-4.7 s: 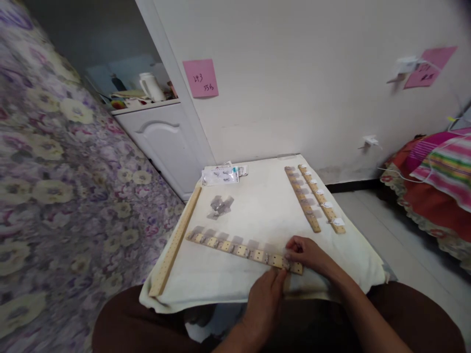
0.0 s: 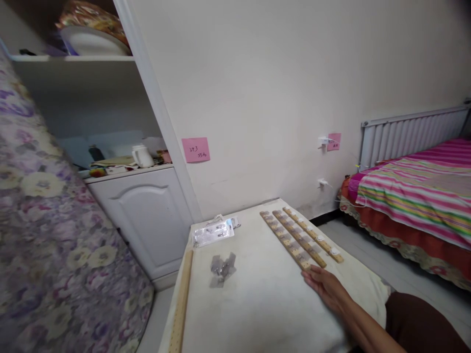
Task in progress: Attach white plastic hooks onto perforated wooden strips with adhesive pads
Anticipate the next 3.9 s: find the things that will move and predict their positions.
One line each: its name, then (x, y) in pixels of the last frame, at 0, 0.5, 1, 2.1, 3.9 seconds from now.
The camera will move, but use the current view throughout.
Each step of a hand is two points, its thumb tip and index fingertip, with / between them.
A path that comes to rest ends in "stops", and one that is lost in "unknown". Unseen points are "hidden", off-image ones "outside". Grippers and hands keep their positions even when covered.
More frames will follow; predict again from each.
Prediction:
perforated wooden strip: (182, 304) (182, 304) (180, 328) hidden (284, 322)
right hand: (309, 274)/(312, 267) (317, 280)/(318, 274) (317, 296)/(315, 287) (345, 283)/(331, 278) (343, 289)/(345, 283)

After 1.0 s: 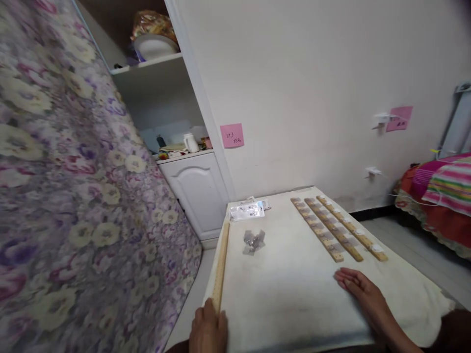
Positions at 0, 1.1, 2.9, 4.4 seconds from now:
perforated wooden strip: (221, 270) hidden (305, 290) (295, 290)
right hand: (342, 278)/(342, 271) (379, 274)/(362, 266) (375, 279)/(379, 275) (241, 281)/(244, 282)

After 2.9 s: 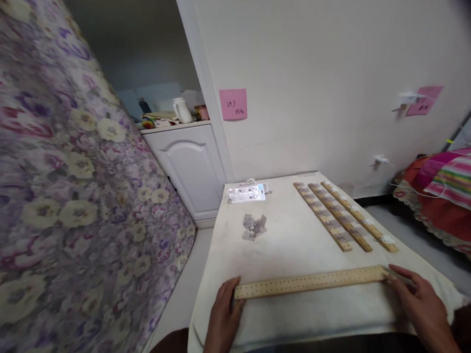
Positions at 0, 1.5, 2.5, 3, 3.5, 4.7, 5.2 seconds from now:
perforated wooden strip: (313, 281) (306, 286) (304, 288) (309, 287) (320, 287) stops
hook with clear adhesive pad: hidden (238, 265) (238, 285) (241, 292) (245, 294) (244, 291) (243, 291)
left hand: (240, 299)/(239, 280) (230, 291)/(233, 281) (230, 290)/(232, 306) (225, 296)/(232, 294) (240, 310)/(241, 301) (239, 307)/(243, 303) (239, 307)/(243, 304)
right hand: (389, 272)/(390, 267) (241, 271)/(245, 271) (238, 278)/(239, 275) (244, 283)/(245, 282) (248, 282)/(247, 280) (250, 286)/(245, 280) (248, 289)/(246, 279)

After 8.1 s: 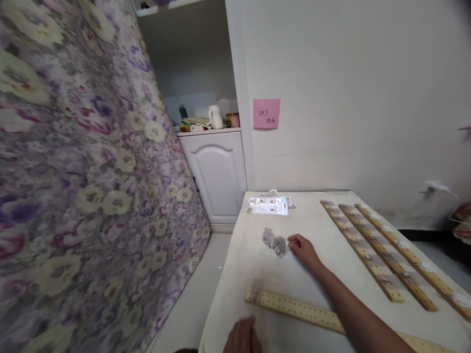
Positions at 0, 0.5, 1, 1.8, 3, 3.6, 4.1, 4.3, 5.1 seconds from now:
hook with clear adhesive pad: (282, 244) (280, 246) (286, 274) (288, 339) (276, 298) stops
right hand: (292, 244)/(289, 241) (286, 246)/(284, 244) (299, 278)/(298, 281) (303, 330)/(294, 323) (284, 287)/(275, 287) (283, 286)/(275, 287) (280, 298)/(274, 287) stops

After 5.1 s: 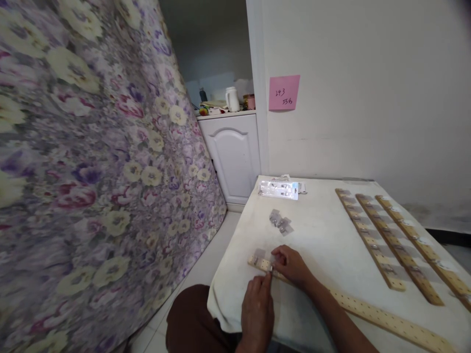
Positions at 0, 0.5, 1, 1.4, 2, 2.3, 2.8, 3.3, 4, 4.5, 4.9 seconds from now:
hook with clear adhesive pad: hidden hidden hidden (286, 228) (287, 228) (284, 231) (294, 246) (290, 268) stops
left hand: (263, 295)/(272, 274) (263, 294)/(272, 275) (263, 295)/(270, 275) (263, 297)/(273, 287) (263, 297)/(272, 287) (263, 294)/(272, 285) (265, 288)/(273, 282) (278, 305)/(287, 293) (281, 311)/(290, 284) stops
right hand: (276, 265)/(273, 256) (275, 265)/(272, 254) (278, 255)/(276, 251) (285, 235)/(290, 229) (284, 233)/(290, 226) (289, 233)/(289, 232) (301, 240)/(300, 244) (293, 265)/(291, 263) stops

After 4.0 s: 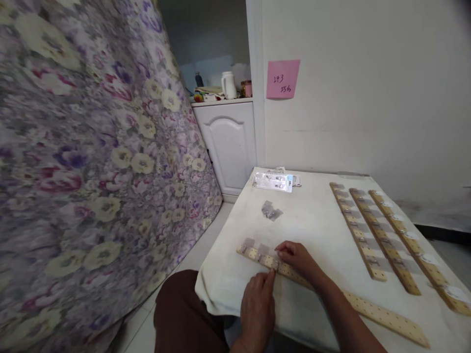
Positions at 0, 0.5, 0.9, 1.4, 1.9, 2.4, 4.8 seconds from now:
hook with clear adhesive pad: (278, 260) (278, 259) (278, 260) (277, 260) (276, 261) (276, 259) (257, 245)
right hand: (280, 254)/(277, 254) (280, 254)/(278, 255) (280, 254)/(278, 255) (277, 259)/(278, 255) (277, 263)/(278, 255) (277, 261)/(275, 253) (278, 215)/(278, 211)

